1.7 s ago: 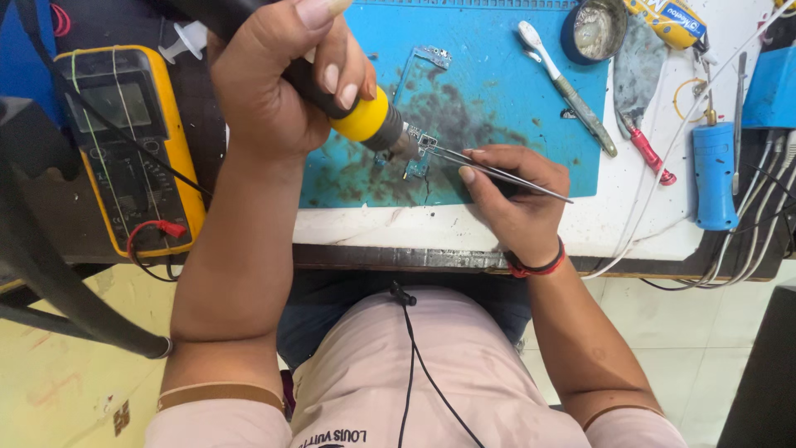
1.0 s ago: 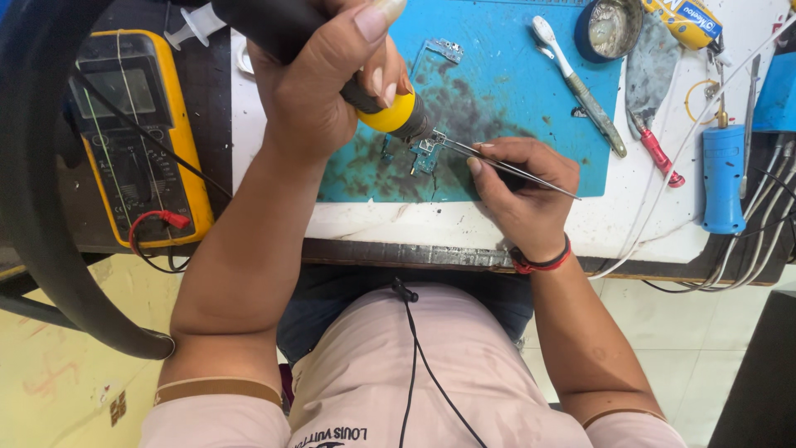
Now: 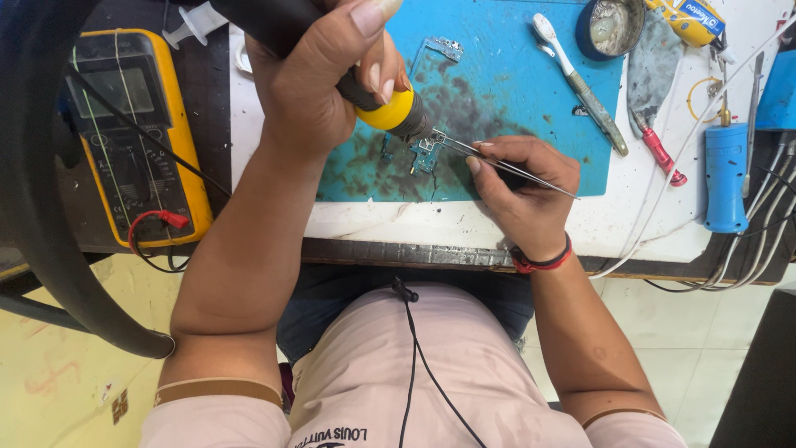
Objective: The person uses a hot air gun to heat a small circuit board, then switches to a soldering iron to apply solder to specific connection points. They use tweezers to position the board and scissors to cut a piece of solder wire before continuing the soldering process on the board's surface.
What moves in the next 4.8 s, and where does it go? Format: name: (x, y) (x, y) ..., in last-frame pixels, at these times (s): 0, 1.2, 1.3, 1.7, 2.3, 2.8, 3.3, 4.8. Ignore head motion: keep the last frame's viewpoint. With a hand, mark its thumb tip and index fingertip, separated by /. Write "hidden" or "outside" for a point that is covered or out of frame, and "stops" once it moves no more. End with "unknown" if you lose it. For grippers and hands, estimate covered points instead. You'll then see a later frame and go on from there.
left hand: (365, 12)/(371, 46) (361, 10)/(366, 68) (361, 11)/(366, 62) (362, 11)/(365, 60) (361, 12)/(370, 55) (359, 12)/(362, 64) stops

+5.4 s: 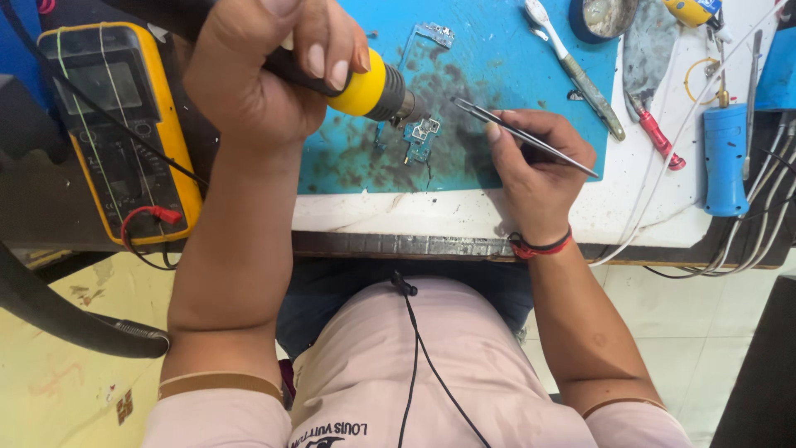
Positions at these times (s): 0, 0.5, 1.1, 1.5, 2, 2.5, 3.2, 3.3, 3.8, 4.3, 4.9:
black and yellow hot air gun: (346, 82) (112, 200) outside outside hidden hidden hidden hidden hidden hidden hidden
metal tweezers: (527, 138) (516, 128) (521, 124) (573, 92) (570, 89) (563, 70) (552, 82) (553, 81) (548, 83) (586, 73) (665, 48)
purple spool of solder wick: hidden (316, 51) (316, 51) (316, 51) (316, 51) (316, 51) (316, 51) (316, 51) (316, 51) (317, 58) (354, 150)
left hand: outside/(295, 42) outside/(43, 232) outside/(54, 182) outside/(84, 195) (18, 229)/(112, 198) (18, 252)/(107, 207) (369, 183)/(353, 176) (369, 181)/(354, 173) (346, 94)/(299, 47) (350, 72)/(292, 23) (376, 163)/(338, 109)
right hand: (496, 129)/(509, 118) (486, 120)/(497, 110) (492, 118)/(505, 107) (590, 100)/(581, 105) (591, 99)/(578, 108) (590, 83)/(574, 82) (517, 74)/(531, 64) (519, 73)/(532, 63) (519, 72)/(535, 57) (569, 63)/(582, 47) (641, 30)/(652, 19)

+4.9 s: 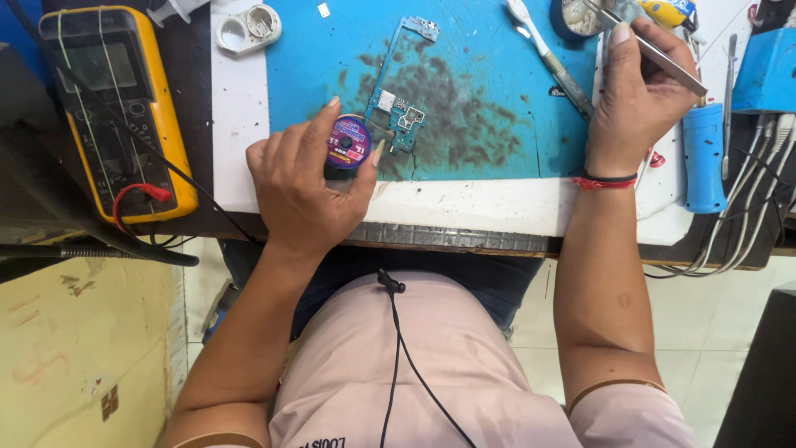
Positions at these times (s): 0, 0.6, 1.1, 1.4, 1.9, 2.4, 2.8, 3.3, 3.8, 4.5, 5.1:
metal tweezers: (650, 51) (651, 51) (652, 51) (654, 51) (649, 54) (650, 52) (651, 51) (649, 51) (645, 49) (503, 153) (479, 159)
purple spool of solder wick: (347, 142) (347, 143) (348, 146) (350, 147) (371, 154) (376, 156) (374, 157) (373, 157) (373, 156) (368, 163) (390, 180)
left hand: (370, 157)/(333, 103) (371, 159)/(336, 105) (374, 161)/(337, 107) (376, 161)/(339, 107) (395, 170)/(362, 115) (399, 172)/(369, 119) (398, 174)/(365, 119) (398, 173)/(365, 118) (398, 172)/(365, 117) (389, 176)/(367, 129) (404, 196)/(396, 146)
right hand: (627, 34)/(637, 23) (630, 32)/(639, 22) (628, 33)/(637, 21) (630, 33)/(640, 23) (623, 37)/(639, 25) (626, 36)/(640, 25) (628, 36)/(641, 24) (628, 36)/(642, 22) (620, 34)/(637, 22) (483, 150)/(485, 133) (456, 152)/(459, 136)

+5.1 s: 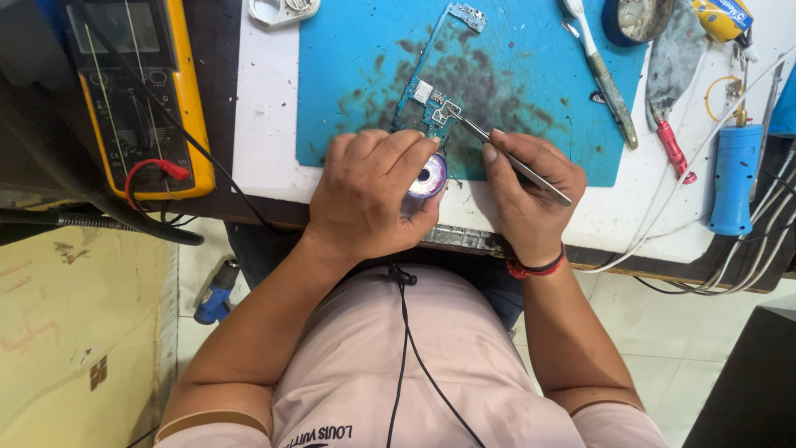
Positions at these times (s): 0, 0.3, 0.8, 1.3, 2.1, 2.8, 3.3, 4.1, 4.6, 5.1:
metal tweezers: (514, 161) (513, 162) (510, 162) (508, 163) (510, 163) (582, 150) (579, 130) stops
purple spool of solder wick: (425, 174) (426, 174) (426, 174) (425, 173) (399, 153) (396, 145) (397, 152) (181, 279) (341, 132) (360, 133)
black soldering iron: hidden hidden hidden hidden hidden hidden hidden hidden (583, 99) (527, 128)
left hand: (434, 191)/(434, 139) (434, 192)/(433, 140) (435, 190)/(433, 138) (435, 191)/(432, 137) (421, 169)/(400, 112) (420, 164)/(393, 103) (432, 180)/(389, 115) (211, 298)/(163, 241) (360, 117)/(355, 102) (435, 97)/(430, 89)
right hand: (490, 150)/(496, 135) (490, 151)/(494, 137) (489, 154)/(494, 139) (489, 154)/(492, 140) (491, 153)/(494, 140) (568, 153)/(608, 130) (590, 142)/(625, 130) outside (573, 125)/(597, 86) (518, 148)/(533, 122)

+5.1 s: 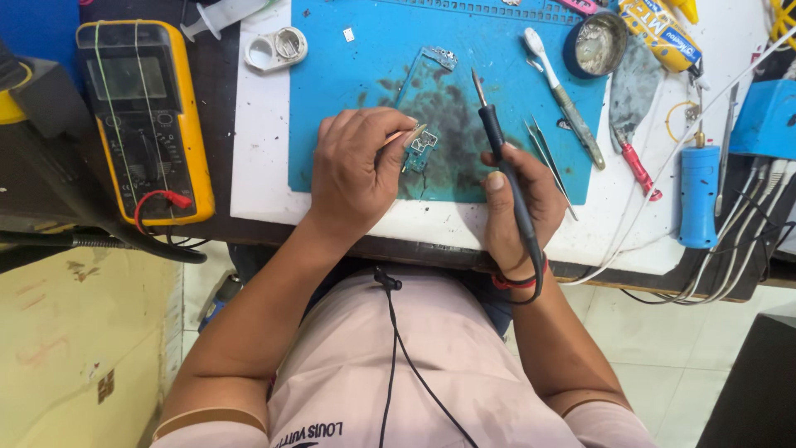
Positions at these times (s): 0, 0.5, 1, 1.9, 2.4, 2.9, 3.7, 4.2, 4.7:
purple spool of solder wick: (344, 168) (361, 167) (377, 166) (264, 265) (348, 256) (356, 180) (380, 167) stops
black soldering iron: (501, 156) (488, 185) (491, 176) hidden hidden hidden hidden hidden hidden
workbench drawer: hidden hidden hidden hidden hidden hidden (583, 296) (623, 322) (579, 307)
left hand: (412, 133)/(408, 126) (403, 159)/(398, 150) (399, 154)/(394, 145) (237, 246)/(227, 238) (355, 240)/(348, 230) (358, 160)/(353, 150) (390, 146)/(384, 139) stops
right hand: (494, 175)/(507, 150) (481, 184)/(495, 168) (478, 184)/(494, 161) unknown

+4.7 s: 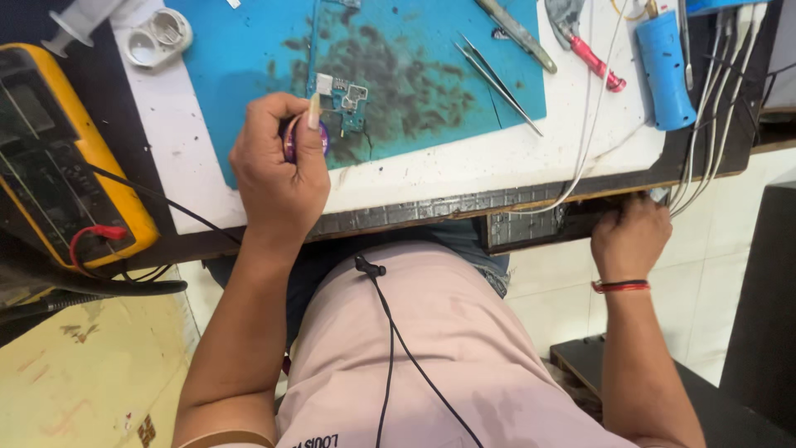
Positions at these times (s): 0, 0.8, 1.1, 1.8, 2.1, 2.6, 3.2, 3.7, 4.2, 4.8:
purple spool of solder wick: (306, 138) (300, 138) (299, 136) (295, 133) (299, 131) (298, 132) (313, 141) (331, 150) (336, 156) (342, 161)
green-handled scissors: hidden hidden (619, 207) (529, 75) (460, 89) (455, 91) (455, 103) (417, 145) stops
left hand: (311, 112)/(300, 109) (307, 111)/(295, 106) (304, 111)/(292, 106) (300, 107)/(288, 102) (302, 106)/(291, 98) (300, 105)/(291, 99) (299, 89)/(316, 97) (318, 95)/(331, 116) (327, 102)/(335, 125) (331, 105)/(338, 128)
right hand: (616, 214)/(623, 197) (606, 206)/(621, 193) (622, 214)/(628, 206) (556, 89)/(538, 79) (517, 140)/(517, 111) (484, 91)/(473, 66) (437, 152)/(436, 138) (413, 203)/(396, 167) (406, 190)/(402, 164) (404, 193)/(404, 173)

